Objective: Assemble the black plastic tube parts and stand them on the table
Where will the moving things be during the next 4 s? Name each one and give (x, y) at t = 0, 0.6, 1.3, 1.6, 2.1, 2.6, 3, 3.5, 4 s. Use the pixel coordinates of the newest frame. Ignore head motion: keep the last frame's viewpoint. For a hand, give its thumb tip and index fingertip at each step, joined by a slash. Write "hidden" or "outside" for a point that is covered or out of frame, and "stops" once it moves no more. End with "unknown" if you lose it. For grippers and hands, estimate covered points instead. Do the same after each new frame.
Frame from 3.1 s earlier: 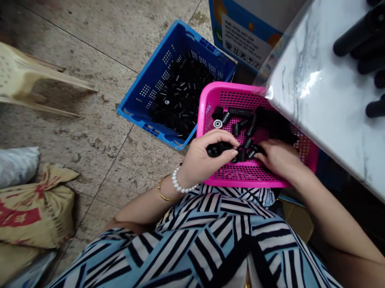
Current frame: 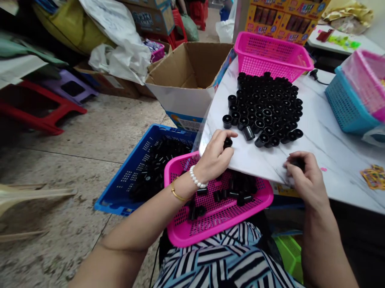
black plastic tube: (227, 143) (239, 138) (241, 135) (240, 135) (238, 135) hidden hidden hidden hidden
black plastic tube: (296, 164) (261, 136) (258, 142) hidden hidden hidden hidden hidden hidden
left hand: (229, 148)/(237, 137) (242, 143)/(239, 129) (242, 141)/(237, 143) (240, 140)/(241, 129) (240, 140)/(238, 132) (242, 143)/(241, 146) (243, 150)/(243, 151) (214, 204)/(211, 203) (231, 201)/(227, 196)
right hand: (288, 165)/(291, 156) (255, 149)/(256, 134) (248, 154)/(253, 157) (248, 146)/(254, 132) (250, 150)/(254, 141) (249, 149)/(250, 148) (251, 162)/(248, 152) (252, 206)/(248, 195) (252, 209)/(251, 196)

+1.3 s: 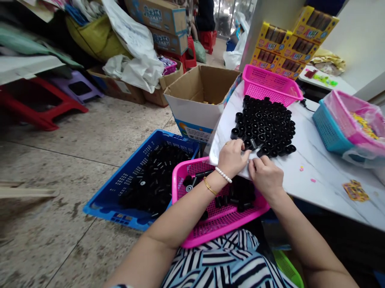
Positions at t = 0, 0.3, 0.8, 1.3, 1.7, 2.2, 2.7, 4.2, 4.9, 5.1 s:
black plastic tube: hidden hidden hidden hidden hidden hidden hidden (224, 209) (210, 198) (214, 199)
left hand: (248, 150)/(243, 151) (246, 149)/(247, 140) (245, 149)/(245, 143) (247, 152)/(245, 155) (248, 158)/(248, 159) (216, 208)/(213, 208) (232, 207)/(227, 202) (232, 212)/(233, 206) (220, 198)/(219, 190) (220, 201)/(221, 190)
right hand: (252, 162)/(255, 165) (252, 155)/(257, 144) (253, 159)/(257, 151) (253, 158)/(253, 157) (254, 169)/(252, 160) (252, 212)/(249, 201) (253, 212)/(252, 201) (230, 222)/(228, 205) (231, 195)/(225, 188) (225, 199)/(218, 182)

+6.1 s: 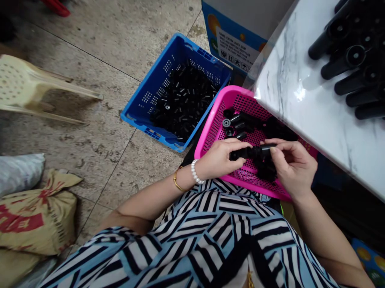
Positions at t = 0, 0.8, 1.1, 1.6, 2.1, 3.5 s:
black plastic tube: (241, 154) (237, 167) (218, 139) (236, 186) (245, 164) hidden
left hand: (243, 158)/(254, 148) (243, 172)/(243, 163) (235, 146)/(236, 136) (246, 196)/(249, 190) (257, 175)/(257, 160) (215, 131)/(212, 126)
right hand: (268, 152)/(270, 153) (249, 175)/(244, 167) (268, 149)/(269, 145) (237, 161)/(236, 158) (252, 170)/(248, 160) (297, 155)/(303, 143)

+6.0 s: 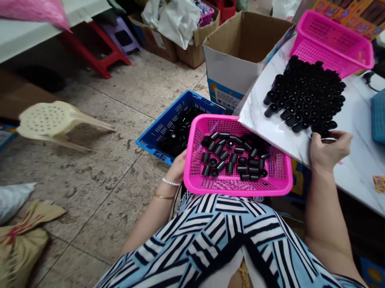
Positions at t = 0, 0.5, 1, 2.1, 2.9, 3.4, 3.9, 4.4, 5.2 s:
black plastic tube: (325, 134) (316, 132) stops
black plastic tube: hidden hidden hidden (237, 149) (239, 172) (239, 178) (230, 160) (234, 158) (239, 155)
left hand: (195, 155)/(199, 149) (204, 163)/(204, 147) (208, 159)/(203, 143) (238, 153)/(241, 145) (241, 175)/(249, 166) (239, 182)/(240, 177) (239, 163)/(235, 161) (241, 142)/(236, 141) (248, 162)/(246, 154)
right hand: (316, 138)/(331, 135) (308, 136)/(324, 128) (279, 163)/(278, 159) (260, 163)/(261, 155) (249, 174)/(249, 163) (245, 181)/(243, 171) (258, 150)/(256, 153) (239, 146)/(240, 146) (249, 164)/(249, 159)

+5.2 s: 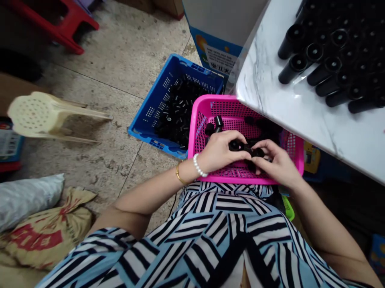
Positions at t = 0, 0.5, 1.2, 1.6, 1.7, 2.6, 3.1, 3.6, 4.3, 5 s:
black plastic tube: (239, 146) (284, 109) (278, 64) (291, 70) stops
black plastic tube: (258, 153) (311, 130) (307, 110) (332, 137) (325, 149) (281, 147) (258, 174) (248, 192) (294, 167) (257, 158)
small pink plastic piece: hidden hidden (295, 106) (319, 132) (312, 142) (269, 144) hidden hidden hidden (267, 62)
left hand: (252, 157)/(249, 146) (287, 120)/(285, 102) (299, 56)/(279, 57) (296, 91)/(296, 36) (301, 116)/(305, 67) (267, 148)/(269, 140) (247, 176)/(247, 172) (236, 191)/(232, 190) (253, 88)/(248, 94) (245, 157)/(245, 143)
right hand: (252, 159)/(253, 150) (303, 125)/(308, 107) (292, 111)/(303, 98) (310, 138)/(321, 133) (302, 149)/(313, 143) (267, 150)/(273, 138) (250, 178)/(251, 171) (240, 197)/(245, 195) (275, 166)/(288, 148) (254, 160)/(252, 137)

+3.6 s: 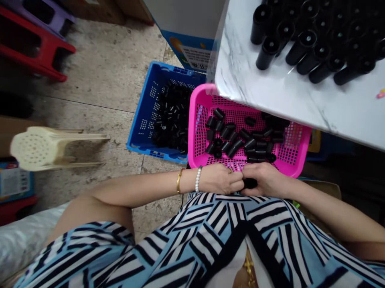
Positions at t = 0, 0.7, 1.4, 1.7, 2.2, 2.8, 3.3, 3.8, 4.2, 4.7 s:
black plastic tube: (250, 183) (287, 151) (251, 148) (249, 148) (249, 149) hidden hidden hidden hidden hidden
black plastic tube: hidden hidden (230, 142) (233, 153) (234, 155) (233, 162) (220, 145) (228, 145) (231, 153) (239, 142)
short black tube part: hidden hidden hidden hidden hidden hidden (246, 142) (253, 144) (246, 144) (260, 148)
left hand: (238, 184)/(234, 184) (231, 78)/(228, 86) (239, 150)/(237, 136) (244, 160)/(241, 147) (243, 162)/(240, 149) (238, 166)/(239, 158) (231, 145)/(229, 139) (236, 151)/(236, 140) (240, 156)/(240, 144) (244, 149)/(245, 133)
right hand: (243, 189)/(247, 186) (269, 153)/(278, 133) (248, 151)/(242, 129) (247, 153)/(245, 130) (246, 155)/(243, 141) (240, 172)/(234, 147) (240, 147)/(241, 142) (251, 149)/(248, 138) (248, 150)/(243, 132) (251, 147)/(254, 131)

